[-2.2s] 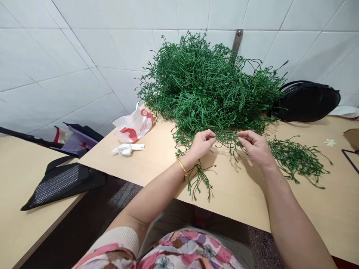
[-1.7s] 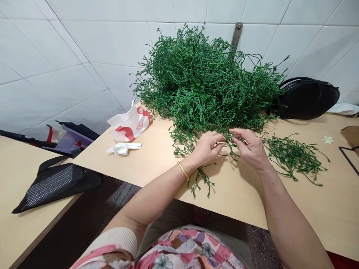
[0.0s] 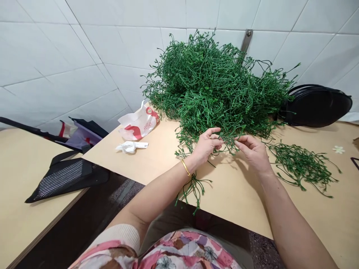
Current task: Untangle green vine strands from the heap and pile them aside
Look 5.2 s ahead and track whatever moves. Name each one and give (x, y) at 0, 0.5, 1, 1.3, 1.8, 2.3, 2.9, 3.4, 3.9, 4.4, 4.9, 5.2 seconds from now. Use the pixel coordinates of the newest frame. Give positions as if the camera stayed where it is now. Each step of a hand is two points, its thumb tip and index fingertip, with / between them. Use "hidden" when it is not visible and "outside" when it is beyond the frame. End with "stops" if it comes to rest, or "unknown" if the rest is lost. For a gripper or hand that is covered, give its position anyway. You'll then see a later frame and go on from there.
green vine strand tangle: (228, 144) (226, 145) (229, 147) (232, 146) (233, 151) (232, 150) (236, 150) (244, 150) (239, 145) (239, 144) (237, 152) (239, 149)
left hand: (224, 143)/(222, 130) (225, 146)/(228, 132) (229, 144)/(224, 148) (234, 143)/(225, 146) (233, 143)/(228, 147) (222, 132)/(225, 140) (225, 130)/(229, 140) (233, 143)/(232, 140) (230, 144)/(230, 149) (229, 142)/(231, 147) (232, 148)/(231, 154) (237, 144)/(232, 152)
right hand: (236, 142)/(236, 140) (233, 145)/(227, 141) (235, 144)/(231, 145) (237, 142)/(232, 142) (230, 144)/(228, 142) (232, 144)/(230, 143) (242, 134)/(240, 139) (247, 133)/(245, 138) (251, 133)/(247, 131) (250, 138)/(243, 133) (237, 144)/(240, 145) (241, 138)/(242, 139)

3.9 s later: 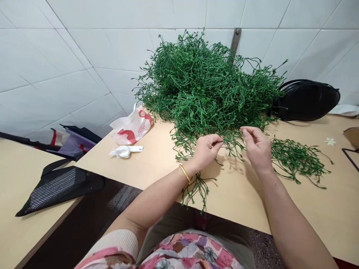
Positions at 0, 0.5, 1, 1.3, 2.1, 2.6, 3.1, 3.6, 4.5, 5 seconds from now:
green vine strand tangle: (233, 143) (233, 142) (231, 150) (233, 147) (233, 153) (230, 145) (226, 144) (224, 146) (225, 149) (224, 149)
left hand: (224, 142)/(224, 148) (223, 141)/(225, 146) (227, 147)/(226, 153) (231, 142)/(227, 151) (225, 148)/(224, 152) (219, 141)/(220, 144) (219, 139)/(222, 139) (219, 143)/(223, 144) (229, 147)/(223, 147) (227, 147)/(219, 146)
right hand: (244, 131)/(240, 129) (243, 136)/(236, 131) (232, 142)/(234, 143) (234, 136)/(236, 136) (231, 140)/(231, 143) (240, 134)/(236, 135) (233, 145)/(229, 144) (229, 148)/(227, 149) (231, 136)/(235, 147) (229, 145)/(231, 141)

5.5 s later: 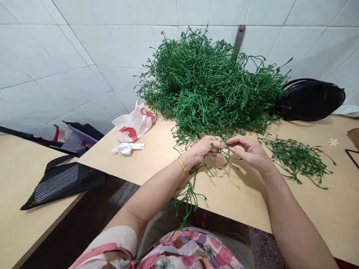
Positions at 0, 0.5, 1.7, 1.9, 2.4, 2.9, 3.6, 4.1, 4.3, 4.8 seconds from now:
green vine strand tangle: (224, 152) (224, 149) (224, 148) (223, 147) (223, 144) (227, 142) (223, 149) (226, 150) (254, 145) (225, 146)
left hand: (228, 148)/(220, 146) (224, 144)/(219, 149) (228, 141)/(219, 144) (229, 140)/(223, 144) (229, 142)/(225, 142) (224, 139)/(219, 144) (226, 154)/(221, 150) (223, 145)/(218, 148) (220, 142)/(215, 144) (228, 148)/(221, 149)
right hand: (229, 147)/(226, 144) (231, 146)/(227, 142) (228, 143)/(228, 148) (227, 143)/(224, 143) (227, 142)/(228, 139) (254, 132)/(253, 128) (228, 144)/(226, 148) (228, 145)/(233, 151) (254, 132)/(254, 136) (226, 147)/(222, 145)

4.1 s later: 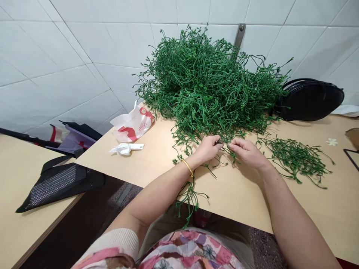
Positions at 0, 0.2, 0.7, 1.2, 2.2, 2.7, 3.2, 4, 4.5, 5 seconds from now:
green vine strand tangle: (226, 149) (255, 144) (226, 146) (226, 146) (228, 145) (225, 147) (226, 145) (248, 146) (238, 148) (233, 147)
left hand: (223, 145)/(218, 148) (220, 142)/(215, 144) (228, 147)/(222, 149) (226, 148)/(222, 149) (228, 149)/(225, 142) (225, 144)/(221, 146) (225, 148)/(224, 149) (225, 148)/(222, 147) (227, 144)/(223, 145) (230, 141)/(223, 147)
right hand: (228, 144)/(234, 150) (254, 131)/(254, 136) (226, 147)/(223, 145) (226, 145)/(230, 150) (230, 143)/(225, 142) (229, 144)/(225, 146) (228, 148)/(225, 149) (244, 131)/(243, 139) (228, 142)/(229, 143) (227, 140)/(229, 141)

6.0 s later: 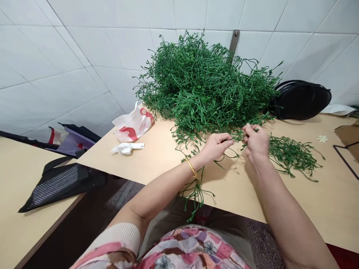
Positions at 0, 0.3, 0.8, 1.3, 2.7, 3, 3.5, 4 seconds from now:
green vine strand tangle: (239, 138) (247, 140) (308, 123) hidden hidden hidden hidden hidden
thin green vine strand: (226, 154) (230, 155) (220, 153) (221, 153) (223, 144) (226, 145) (226, 141) (225, 144)
left hand: (236, 142)/(231, 146) (237, 141)/(235, 142) (227, 140)/(224, 142) (230, 149)/(226, 145) (224, 137)/(222, 138) (224, 142)/(222, 141) stops
right hand: (246, 120)/(250, 131) (252, 123)/(253, 133) (292, 122)/(295, 131) (280, 131)/(281, 128) (224, 140)/(225, 142) (227, 138)/(227, 142) (225, 137)/(230, 145) (226, 146)/(234, 152)

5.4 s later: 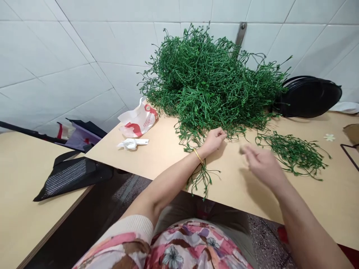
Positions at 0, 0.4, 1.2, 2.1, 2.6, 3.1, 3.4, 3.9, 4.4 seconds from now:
green vine sprig with buds: (203, 176) (203, 176) (222, 164) (240, 149) (226, 149) (224, 149) (224, 146) stops
thin green vine strand: (243, 151) (261, 160) (314, 187) stops
left hand: (227, 136)/(223, 139) (225, 137)/(222, 138) (233, 147)/(230, 138) (223, 125)/(221, 123) (225, 128)/(219, 135) (230, 137)/(222, 143) (223, 130)/(223, 135) (226, 137)/(227, 137) (229, 138)/(227, 139)
right hand: (243, 151)/(242, 161) (291, 136)/(292, 134) (257, 109)/(254, 116) (236, 133)/(238, 134) (230, 139)/(227, 139) (235, 135)/(234, 135) (235, 135)/(236, 137) (234, 140)/(235, 140) (232, 137)/(231, 141)

